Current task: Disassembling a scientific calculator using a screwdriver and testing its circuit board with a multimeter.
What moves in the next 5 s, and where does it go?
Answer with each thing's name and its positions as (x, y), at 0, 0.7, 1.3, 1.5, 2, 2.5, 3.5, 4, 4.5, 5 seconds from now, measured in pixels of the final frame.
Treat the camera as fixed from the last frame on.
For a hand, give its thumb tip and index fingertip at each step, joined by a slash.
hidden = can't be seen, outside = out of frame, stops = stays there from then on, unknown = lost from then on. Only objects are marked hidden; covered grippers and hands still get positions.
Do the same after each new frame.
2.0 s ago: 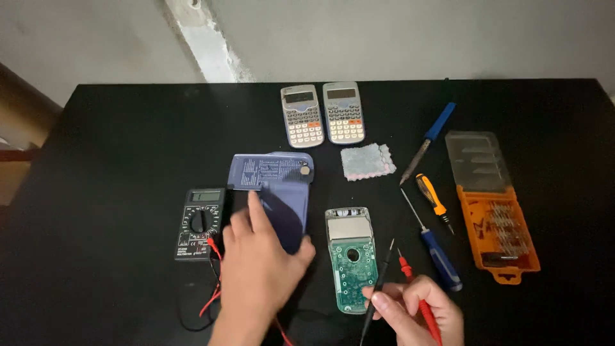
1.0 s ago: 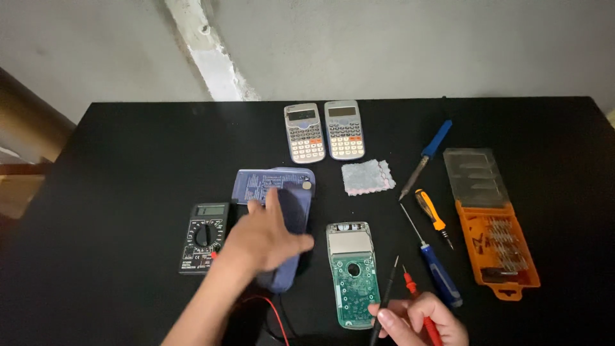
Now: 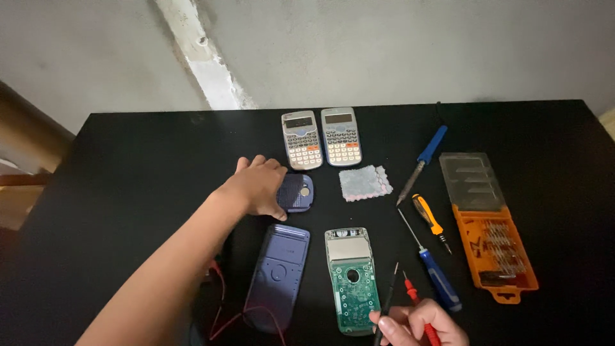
plain blue calculator cover: (277, 278) (277, 278) (277, 278) (277, 278) (278, 246) (290, 194) (284, 194) stops
blue calculator cover with printed text: (272, 193) (248, 179) (238, 162) stops
black digital multimeter: (202, 246) (202, 246) (202, 246) (202, 246) (202, 246) (202, 246) (211, 241) (274, 257) stops
black test probe: (386, 305) (390, 304) (392, 304) (392, 305) (388, 303) (389, 304) (382, 313) (376, 314) (353, 310) (326, 323)
red test probe: (419, 308) (422, 307) (424, 307) (424, 307) (419, 306) (422, 307) (412, 312) (409, 314) (395, 316) (394, 304)
left hand: (280, 221)/(280, 179) (254, 204)/(255, 170) (246, 190)/(246, 140) (279, 195)/(257, 155) (293, 252)/(259, 209) (278, 211)/(294, 179) (238, 244)/(189, 213) (296, 262)/(253, 243) (349, 328)/(361, 315) (342, 324)/(341, 309)
right hand: (387, 327)/(414, 337) (390, 325)/(417, 334) (393, 326)/(418, 335) (393, 325)/(418, 335) (386, 324)/(414, 335) (390, 325)/(415, 334) (386, 341)/(411, 345) (380, 340)/(405, 343) outside (397, 305)/(382, 293)

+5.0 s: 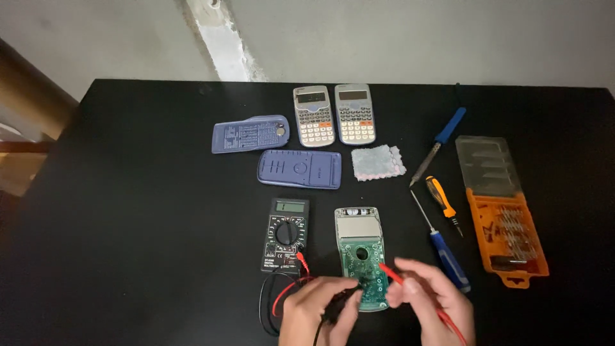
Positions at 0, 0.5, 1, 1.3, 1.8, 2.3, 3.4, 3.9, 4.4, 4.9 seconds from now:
black test probe: (339, 301) (335, 301) (334, 301) (335, 301) (334, 302) (334, 302) (335, 302) (343, 232) (356, 229) (356, 231)
red test probe: (406, 284) (399, 301) (398, 299) (399, 299) (398, 300) (399, 300) (408, 291) (407, 233) (399, 236) (398, 234)
left hand: (355, 302)/(354, 287) (350, 300)/(347, 286) (351, 300)/(348, 285) (352, 302)/(349, 286) (352, 300)/(348, 286) (350, 301)/(347, 286) (352, 300)/(352, 284) (357, 237)/(360, 221) stops
right hand: (409, 286)/(394, 274) (386, 293)/(396, 305) (385, 293)/(393, 303) (387, 295)/(395, 304) (387, 295)/(394, 304) (384, 294)/(394, 305) (397, 291)/(400, 285) (404, 231)/(405, 232) (389, 231)/(391, 232) (387, 230)/(389, 229)

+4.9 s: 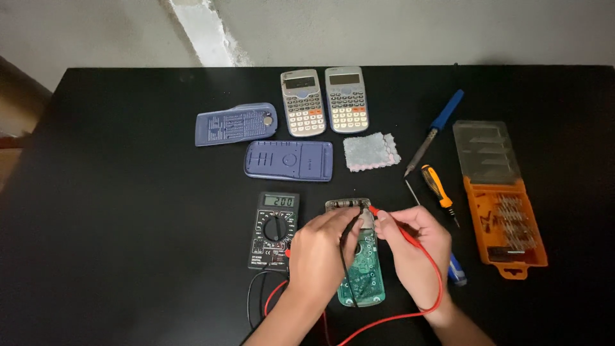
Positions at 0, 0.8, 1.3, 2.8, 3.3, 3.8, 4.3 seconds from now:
black test probe: (350, 225) (349, 225) (349, 225) (376, 262) (387, 266) (397, 266) (347, 281)
red test probe: (394, 226) (392, 226) (394, 226) (412, 261) (413, 258) (420, 260) (415, 267)
left hand: (354, 228)/(355, 212) (354, 229)/(353, 213) (354, 228)/(354, 212) (381, 267)/(384, 247) (266, 250)/(278, 219) (353, 322)/(346, 315) (348, 302)/(346, 293)
right hand: (382, 221)/(384, 221) (381, 222)/(382, 222) (381, 222)/(382, 222) (395, 251)/(378, 250) (400, 259)/(388, 249) (406, 269)/(399, 256) (412, 302)/(390, 255)

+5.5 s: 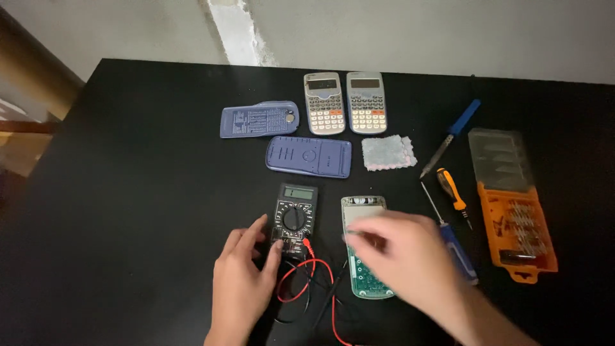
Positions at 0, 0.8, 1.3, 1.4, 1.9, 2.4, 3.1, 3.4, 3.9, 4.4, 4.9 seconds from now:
left hand: (275, 248)/(263, 219) (281, 250)/(275, 228) (285, 249)/(277, 224) (292, 251)/(279, 224) (297, 253)/(280, 224) (295, 251)/(277, 225) stops
right hand: (354, 243)/(349, 227) (296, 226)/(304, 228) (306, 218)/(291, 209) (305, 218)/(293, 210) (298, 221)/(299, 215) (303, 222)/(297, 216) (291, 210)/(311, 214) (296, 213)/(311, 220) (295, 215)/(304, 218) (293, 218)/(306, 223) (296, 222)/(307, 226)

